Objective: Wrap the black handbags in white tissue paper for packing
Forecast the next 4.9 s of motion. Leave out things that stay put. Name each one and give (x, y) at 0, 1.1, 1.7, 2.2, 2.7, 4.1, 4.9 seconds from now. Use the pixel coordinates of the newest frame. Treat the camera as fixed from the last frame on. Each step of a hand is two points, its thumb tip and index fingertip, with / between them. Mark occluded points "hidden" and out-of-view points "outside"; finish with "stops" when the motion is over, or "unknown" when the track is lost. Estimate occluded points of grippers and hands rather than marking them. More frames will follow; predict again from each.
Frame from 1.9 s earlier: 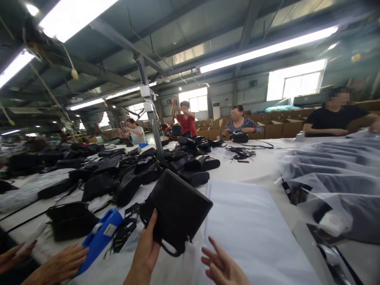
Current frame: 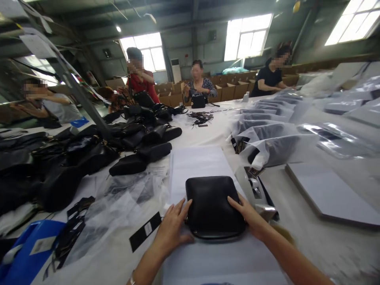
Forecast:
black leather handbag: (214, 206) (204, 190) (204, 191) (203, 187) (202, 183) (203, 187) (202, 193)
white tissue paper sheet: (208, 214) (208, 214) (208, 214) (201, 180) (201, 179) (205, 191) (203, 197)
left hand: (190, 234)/(190, 199) (202, 209)/(204, 191) (195, 211)/(204, 190) unknown
right hand: (229, 195)/(228, 186) (281, 257)/(278, 236) (231, 174)/(227, 174) (209, 153)/(209, 152) (208, 149)/(208, 150) (223, 211)/(215, 211) (232, 244)/(231, 247)

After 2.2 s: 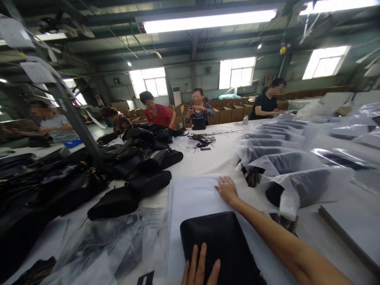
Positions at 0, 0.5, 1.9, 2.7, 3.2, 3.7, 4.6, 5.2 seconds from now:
black leather handbag: (221, 259) (219, 251) (222, 260) (223, 279) (225, 276) (225, 276) (225, 276) (223, 269)
white tissue paper sheet: (208, 222) (208, 224) (217, 250) (216, 263) (215, 247) (217, 249) (223, 247) (217, 248)
right hand: (217, 186)/(217, 185) (217, 183)/(217, 185) outside outside outside outside outside outside/(236, 262)

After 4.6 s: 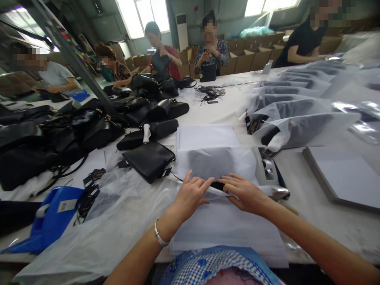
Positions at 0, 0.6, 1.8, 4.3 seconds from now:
left hand: (209, 200)/(213, 182) (198, 181)/(202, 182) (198, 164)/(198, 161) (209, 178)/(215, 169)
right hand: (229, 195)/(226, 195) (235, 181)/(224, 168) (224, 164)/(227, 165) (299, 203)/(285, 198)

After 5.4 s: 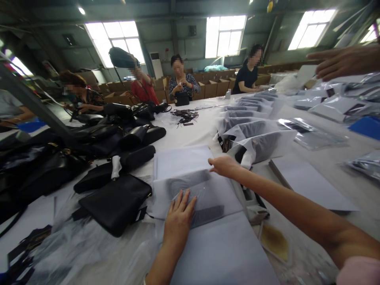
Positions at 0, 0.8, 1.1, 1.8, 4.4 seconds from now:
black leather handbag: (195, 198) (195, 197) (193, 198) (193, 200) (187, 180)
white tissue paper sheet: (195, 198) (195, 197) (193, 198) (193, 200) (187, 180)
left hand: (189, 209)/(196, 197) (191, 209)/(195, 198) (191, 209)/(195, 198) (180, 203)/(185, 187) (177, 184)/(168, 168)
right hand: (210, 171)/(212, 164) (271, 211)/(266, 207) (273, 229)/(267, 228) (262, 210)/(252, 208) (199, 178)/(195, 164)

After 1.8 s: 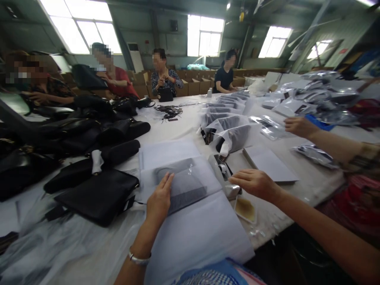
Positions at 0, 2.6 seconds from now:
black leather handbag: (180, 184) (175, 168)
white tissue paper sheet: (180, 184) (175, 168)
left hand: (169, 188)/(173, 174) (165, 171)/(156, 158)
right hand: (235, 183)/(228, 183) (185, 165)/(181, 154)

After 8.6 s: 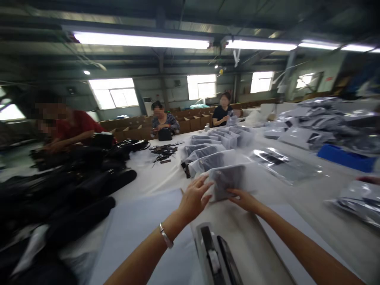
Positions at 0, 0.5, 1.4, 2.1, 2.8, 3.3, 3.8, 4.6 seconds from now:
black leather handbag: (226, 182) (225, 182) (221, 199) stops
white tissue paper sheet: (226, 182) (225, 183) (219, 202) stops
left hand: (211, 196)/(215, 184) outside outside unknown
right hand: (228, 198)/(225, 191) (231, 199)/(230, 190) outside unknown

